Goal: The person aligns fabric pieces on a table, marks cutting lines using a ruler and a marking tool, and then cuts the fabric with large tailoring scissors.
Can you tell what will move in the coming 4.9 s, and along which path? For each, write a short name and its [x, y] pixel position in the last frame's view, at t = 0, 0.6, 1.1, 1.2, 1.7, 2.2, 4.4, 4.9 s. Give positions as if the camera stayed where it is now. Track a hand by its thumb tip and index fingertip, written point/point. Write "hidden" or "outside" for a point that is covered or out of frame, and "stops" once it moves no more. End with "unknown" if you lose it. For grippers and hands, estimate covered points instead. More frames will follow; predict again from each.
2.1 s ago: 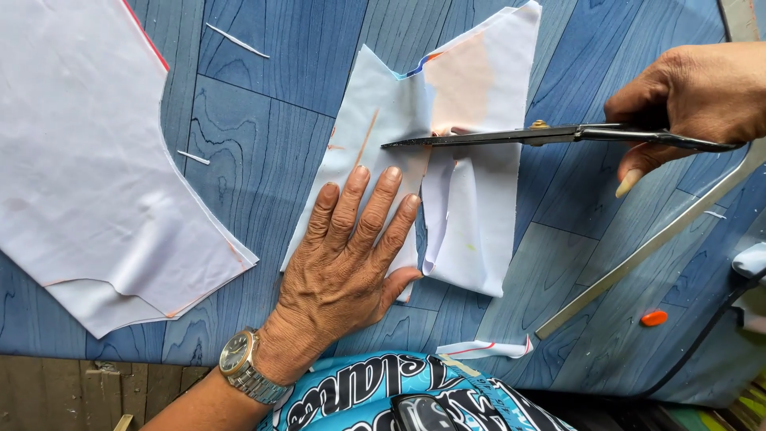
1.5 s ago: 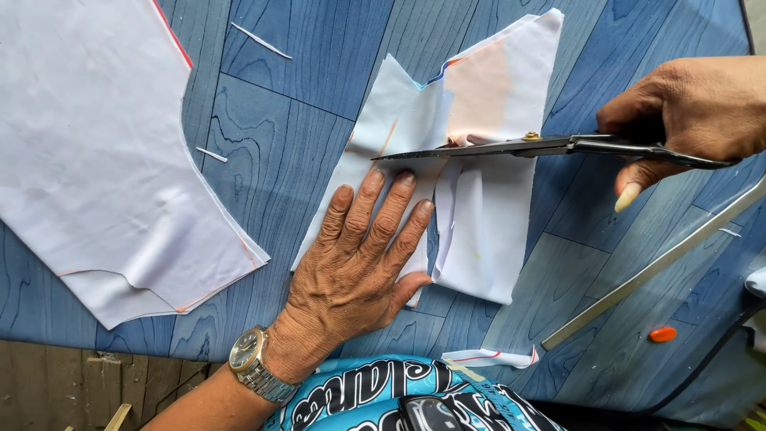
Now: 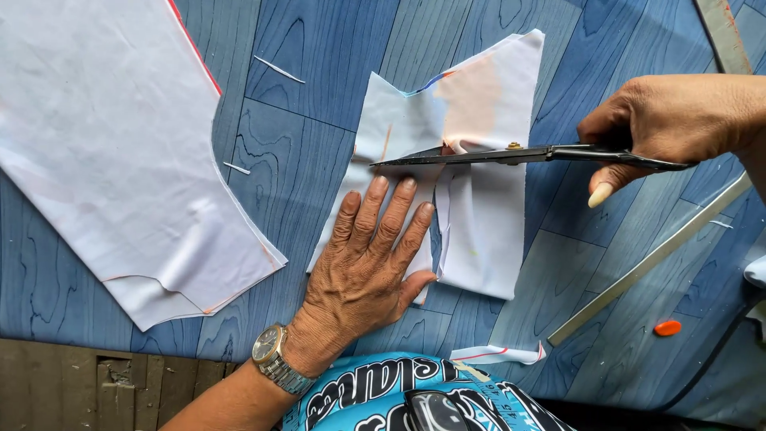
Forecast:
large black-handled tailoring scissors: [534, 154] [531, 162] [519, 194] [506, 208] [486, 232] [478, 237] [642, 119] [642, 119]
left hand: [438, 274]/[428, 207] [437, 274]/[429, 206] [359, 205]/[357, 181] [364, 211]/[362, 183] [372, 221]/[362, 188] [370, 221]/[363, 187] [414, 215]/[439, 218] [395, 290]/[420, 286]
right hand: [588, 205]/[629, 171] [582, 220]/[620, 195] [564, 253]/[612, 230] [550, 269]/[594, 251] [507, 300]/[561, 281] [494, 299]/[549, 284] unknown

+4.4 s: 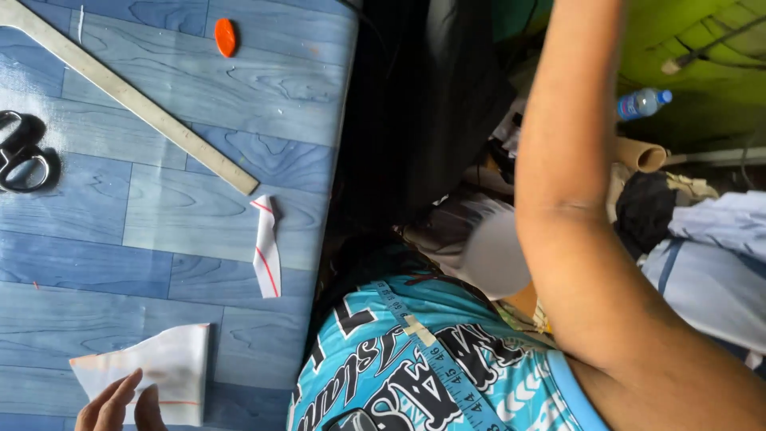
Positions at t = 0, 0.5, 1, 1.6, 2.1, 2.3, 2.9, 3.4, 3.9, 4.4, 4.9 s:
narrow white fabric strip with red line: [266, 248] [266, 248] [266, 248] [235, 264] [210, 278] [166, 300] [154, 304] [130, 320] [136, 337] [150, 316] [155, 310]
left hand: [150, 387]/[140, 376] outside/[157, 424] [237, 315]/[220, 307] [253, 343]/[237, 334] [158, 354]/[151, 331] [94, 365]/[94, 327] [68, 362]/[66, 345] [192, 310]/[156, 302] [44, 398]/[51, 385] [84, 353]/[73, 344] [100, 348]/[100, 347]

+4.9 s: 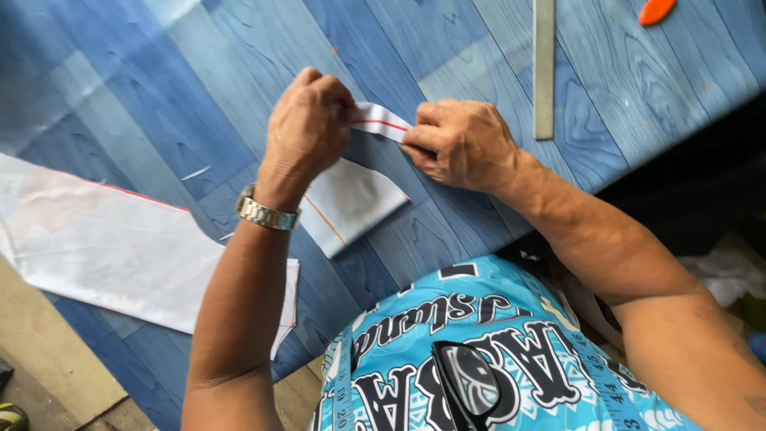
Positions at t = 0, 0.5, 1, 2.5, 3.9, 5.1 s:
narrow white fabric strip with red line: [376, 120] [380, 126] [380, 125] [372, 182] [371, 183] [342, 173]
left hand: [348, 108]/[347, 107] [358, 111]/[360, 106] [359, 114]/[362, 113] [352, 163]/[354, 160] [353, 168]/[348, 166] [327, 161]/[321, 154]
right hand: [399, 143]/[411, 140] [415, 146]/[416, 145] [414, 143]/[414, 145] [398, 219]/[389, 198] [404, 214]/[394, 190] [357, 181]/[349, 166]

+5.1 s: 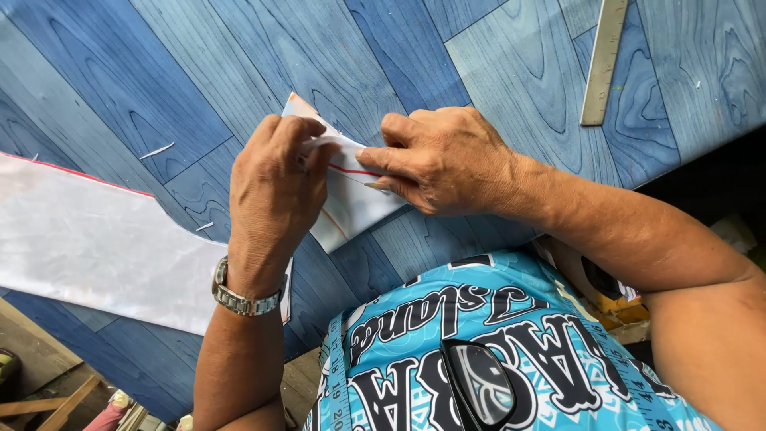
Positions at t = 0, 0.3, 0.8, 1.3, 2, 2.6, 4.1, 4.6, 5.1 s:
large black-handled tailoring scissors: hidden hidden hidden hidden hidden hidden hidden outside [534, 119]
small notched white fabric piece with orange line: [345, 201] [345, 201] [345, 201] [345, 201] [345, 201] [345, 201] [325, 187] [311, 176] [305, 181]
narrow white fabric strip with red line: [345, 160] [340, 155] [330, 157] [323, 150] [322, 143] [325, 147] [338, 183] [341, 209] [353, 198]
left hand: [327, 145]/[319, 136] [317, 133]/[311, 119] [321, 131]/[290, 115] [312, 124]/[283, 103] [325, 122]/[270, 102] [318, 123]/[306, 125] [335, 175]/[319, 122] [326, 194]/[350, 161] [332, 205]/[343, 177]
right hand: [367, 180]/[356, 156] [363, 178]/[358, 155] [348, 188]/[361, 161] [344, 204]/[346, 161] [351, 213]/[348, 166] [341, 220]/[335, 165] unknown

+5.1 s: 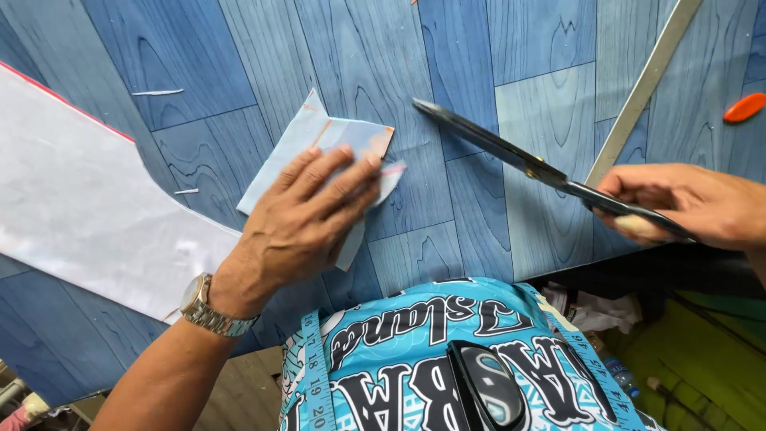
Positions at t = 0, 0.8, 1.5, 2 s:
large black-handled tailoring scissors: [548, 175] [519, 165] [512, 167] [511, 169]
left hand: [352, 203]/[374, 177] [361, 190]/[364, 153] stops
right hand: [616, 227]/[599, 225] [578, 221]/[583, 198] [555, 229]/[579, 194] [553, 233]/[587, 198]

